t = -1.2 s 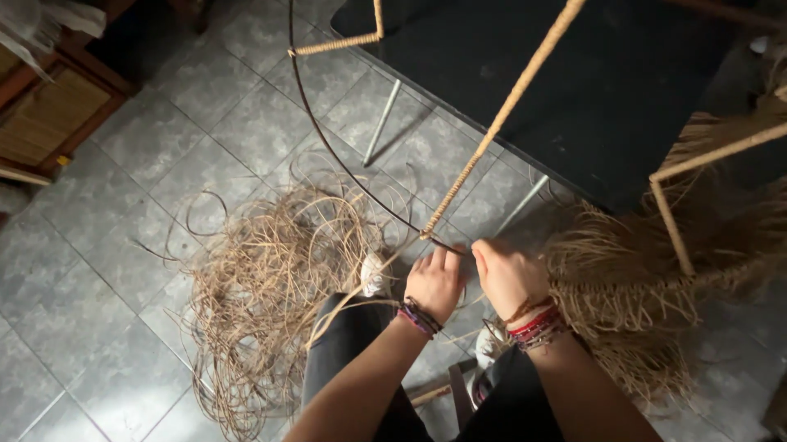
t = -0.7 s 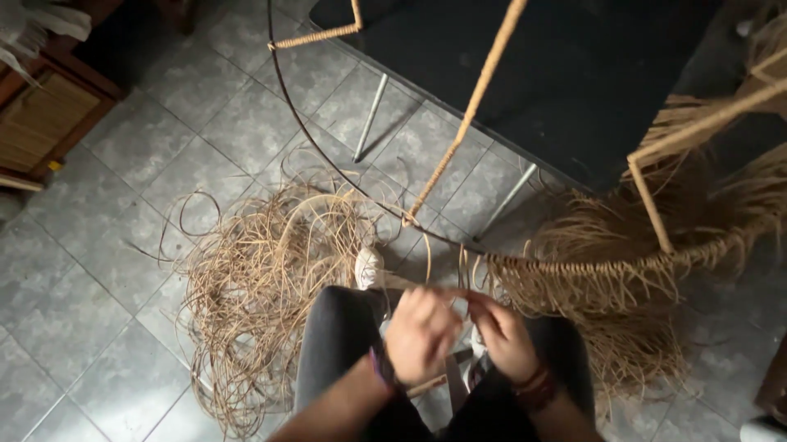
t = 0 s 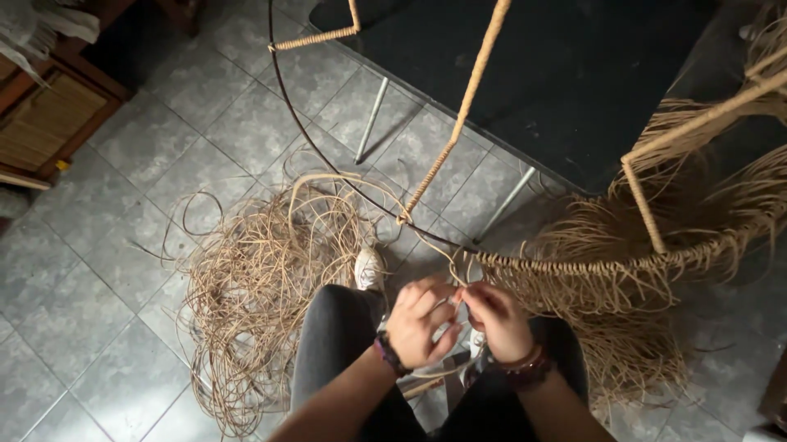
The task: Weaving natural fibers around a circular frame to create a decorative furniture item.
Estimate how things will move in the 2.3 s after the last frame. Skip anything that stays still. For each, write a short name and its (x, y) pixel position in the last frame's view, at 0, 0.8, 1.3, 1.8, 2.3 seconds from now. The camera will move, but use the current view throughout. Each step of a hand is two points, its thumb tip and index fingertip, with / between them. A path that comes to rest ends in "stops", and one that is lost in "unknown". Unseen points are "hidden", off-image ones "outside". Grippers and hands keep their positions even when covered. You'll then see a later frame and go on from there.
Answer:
left hand: (453, 319)/(455, 308) (456, 321)/(474, 326) (465, 332)/(473, 337) (466, 377)/(472, 380) (459, 345)/(455, 337)
right hand: (467, 292)/(458, 301) (462, 279)/(459, 285) (466, 286)/(452, 288) (470, 284)/(456, 280) (469, 285)/(461, 283)

